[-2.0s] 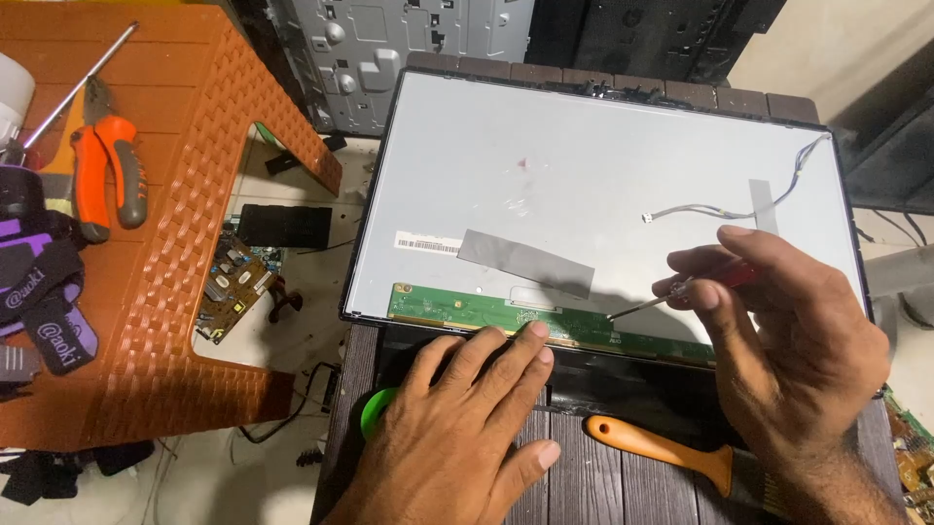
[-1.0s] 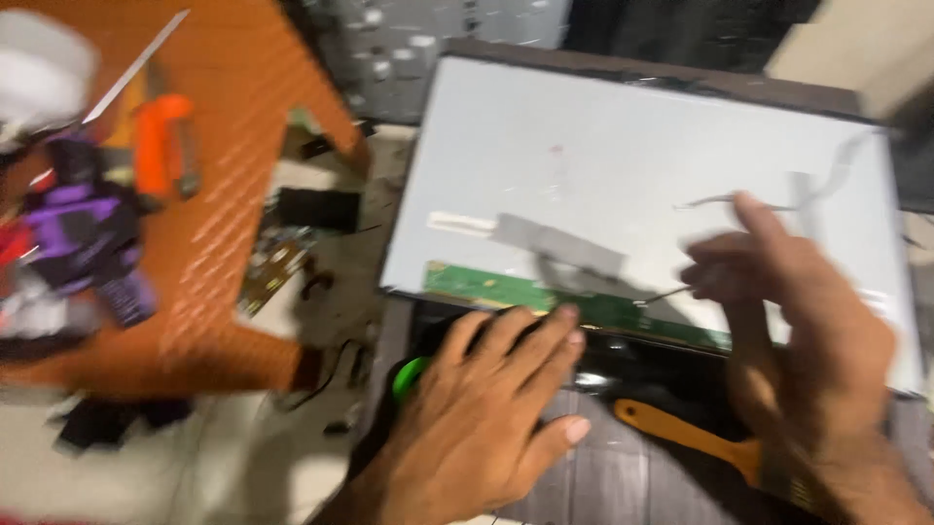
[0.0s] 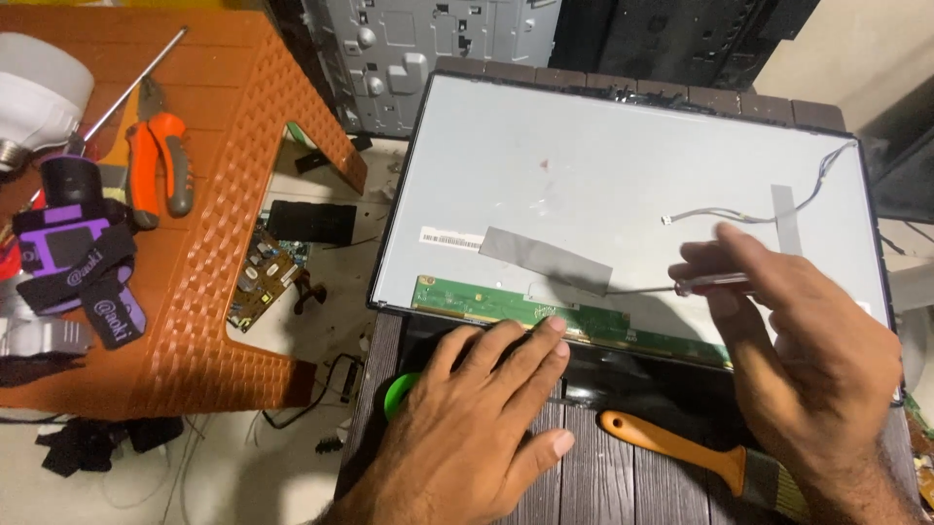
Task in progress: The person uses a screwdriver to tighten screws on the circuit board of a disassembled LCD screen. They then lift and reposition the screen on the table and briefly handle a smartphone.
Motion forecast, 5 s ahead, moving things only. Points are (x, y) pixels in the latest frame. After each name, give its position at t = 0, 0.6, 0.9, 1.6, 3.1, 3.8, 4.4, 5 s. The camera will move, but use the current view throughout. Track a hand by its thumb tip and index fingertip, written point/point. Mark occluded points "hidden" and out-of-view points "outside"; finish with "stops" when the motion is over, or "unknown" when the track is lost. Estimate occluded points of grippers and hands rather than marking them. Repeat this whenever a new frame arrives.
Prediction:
small red-handled screwdriver: (700, 284) (697, 292) (697, 290) (672, 298) (692, 298) (697, 299) (693, 300) (692, 289)
right hand: (717, 290)/(722, 226) (722, 285)/(741, 247) (725, 282)/(737, 242) (675, 296)/(679, 251) (714, 299)/(723, 245) (706, 303)/(724, 253) (713, 289)/(721, 248) (725, 301)/(741, 241)

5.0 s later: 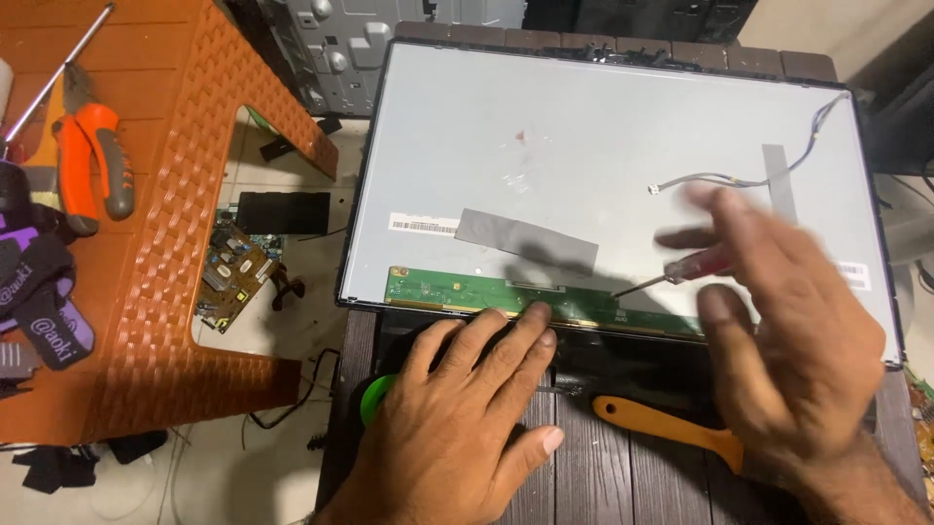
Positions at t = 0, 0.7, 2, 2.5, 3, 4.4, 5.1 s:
small red-handled screwdriver: (679, 271) (681, 277) (678, 284) (699, 278) (443, 242) (364, 234) (360, 229)
left hand: (560, 433)/(550, 338) (556, 429)/(548, 334) (559, 432)/(550, 335) (560, 438)/(545, 346) (560, 442)/(547, 333) (550, 458)/(535, 429) (546, 425)/(533, 396)
right hand: (715, 282)/(731, 215) (702, 265)/(691, 273) (695, 279)/(706, 233) (726, 286)/(751, 211) (461, 246)/(455, 181) (397, 230)/(355, 178) (383, 219)/(339, 169)

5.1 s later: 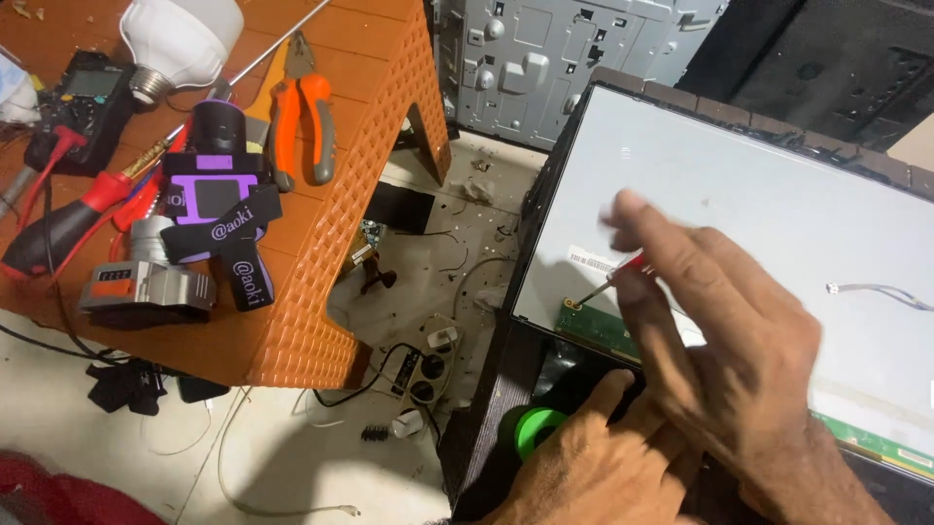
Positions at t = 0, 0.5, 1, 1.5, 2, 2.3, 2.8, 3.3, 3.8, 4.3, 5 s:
small red-handled screwdriver: (620, 273) (628, 275) (637, 275) (622, 288) (639, 274) (616, 289) (627, 282) (629, 280) (593, 275) (619, 258) (636, 272)
left hand: (709, 506)/(673, 467) (701, 517)/(674, 459) (710, 515)/(694, 416) outside/(675, 453) (709, 517)/(678, 458) outside/(663, 472) (702, 516)/(670, 469) outside/(676, 455) (702, 521)/(670, 462) (704, 517)/(675, 450) outside/(676, 451)
right hand: (628, 266)/(645, 217) (639, 263)/(653, 213) (644, 275)/(654, 226) (607, 298)/(624, 255) (640, 272)/(655, 222) (625, 283)/(644, 245) (617, 292)/(645, 244) (656, 279)/(643, 233) (598, 299)/(599, 278) (612, 270)/(648, 208) (629, 259)/(645, 213)

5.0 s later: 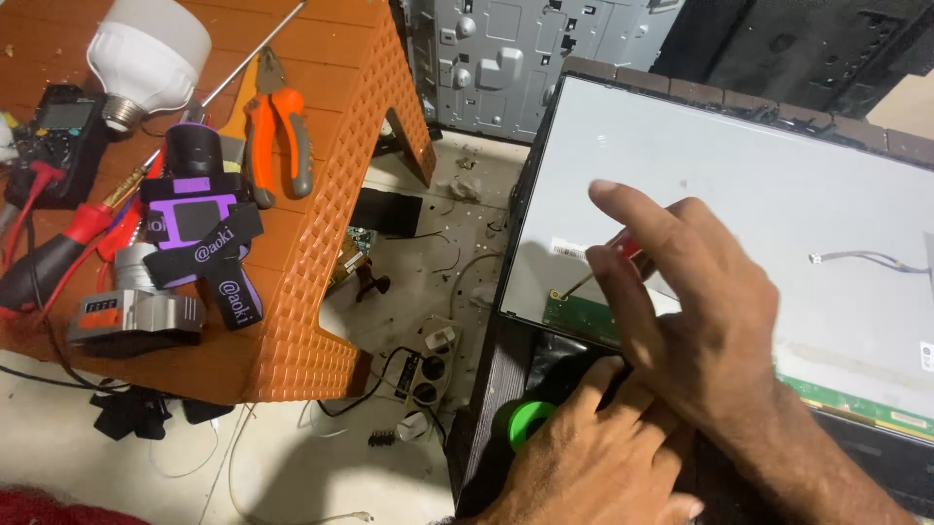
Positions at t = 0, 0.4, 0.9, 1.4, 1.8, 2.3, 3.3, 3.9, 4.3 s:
small red-handled screwdriver: (610, 258) (599, 265) (608, 261) (600, 265) (592, 279) (599, 271) (608, 260) (591, 284) hidden
left hand: (698, 503)/(669, 431) (697, 502)/(671, 424) (701, 509)/(674, 433) (687, 501)/(654, 476) (701, 514)/(661, 431) (697, 518)/(657, 457) (698, 498)/(659, 441) (695, 504)/(659, 443) (686, 502)/(646, 487)
right hand: (603, 246)/(613, 200) (612, 267)/(599, 216) (608, 254)/(618, 198) (619, 262)/(604, 205) (597, 281)/(589, 227) (609, 264)/(609, 212) (630, 251)/(614, 206) (600, 279)/(588, 239) (574, 293)/(562, 251)

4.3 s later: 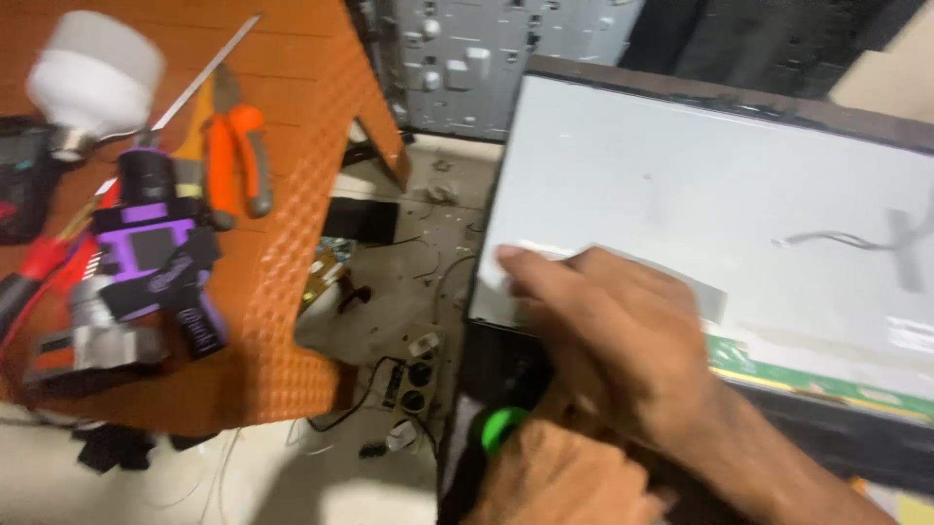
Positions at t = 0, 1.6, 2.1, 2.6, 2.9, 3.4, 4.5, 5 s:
small red-handled screwdriver: hidden hidden outside outside outside (932, 460) outside outside
LCD screen panel: (718, 248) (718, 248) (718, 248) (718, 248) (718, 248) (718, 248) (743, 272) (709, 249)
green solder wire spool: (502, 429) (502, 429) (502, 429) (502, 429) (596, 503) (685, 524) stops
left hand: (670, 498)/(632, 485) (569, 388)/(554, 323) (555, 437)/(556, 332) (541, 497)/(559, 418) outside/(664, 488) outside/(664, 475) (501, 388)/(538, 337) (536, 346)/(542, 294)

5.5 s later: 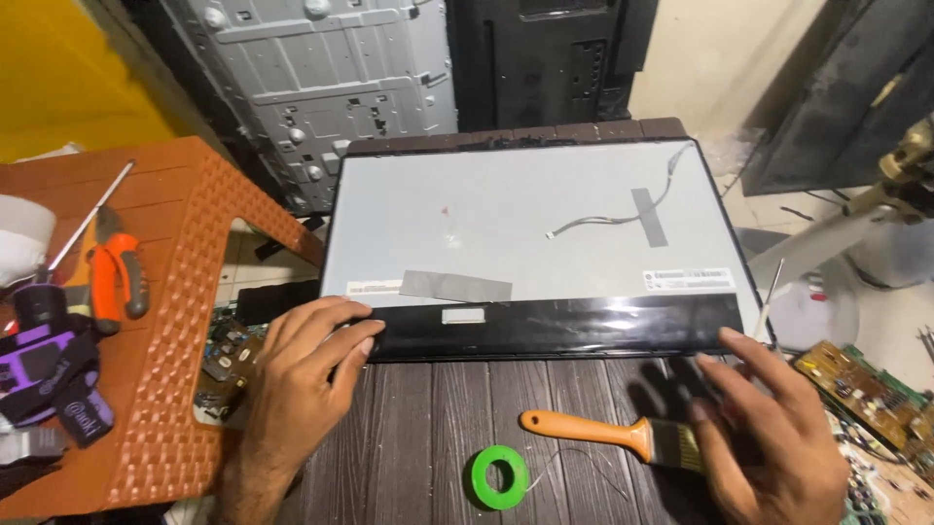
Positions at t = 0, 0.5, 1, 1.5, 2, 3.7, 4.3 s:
small red-handled screwdriver: (759, 332) (692, 322) (689, 315) (692, 314) (696, 311) hidden hidden
LCD screen panel: (533, 251) (532, 249) (529, 246) (541, 249) (544, 247) (541, 382) (526, 411)
left hand: (369, 341)/(378, 328) (381, 353)/(386, 314) (374, 344)/(386, 309) (375, 343)/(389, 305) (374, 341)/(390, 306) (323, 390)/(309, 347) (205, 505)/(107, 433)
right hand: (698, 402)/(707, 360) (637, 401)/(649, 337) (637, 387)/(645, 333) (645, 391)/(650, 329) (666, 379)/(668, 326) outside/(545, 518) (774, 403)/(790, 417)

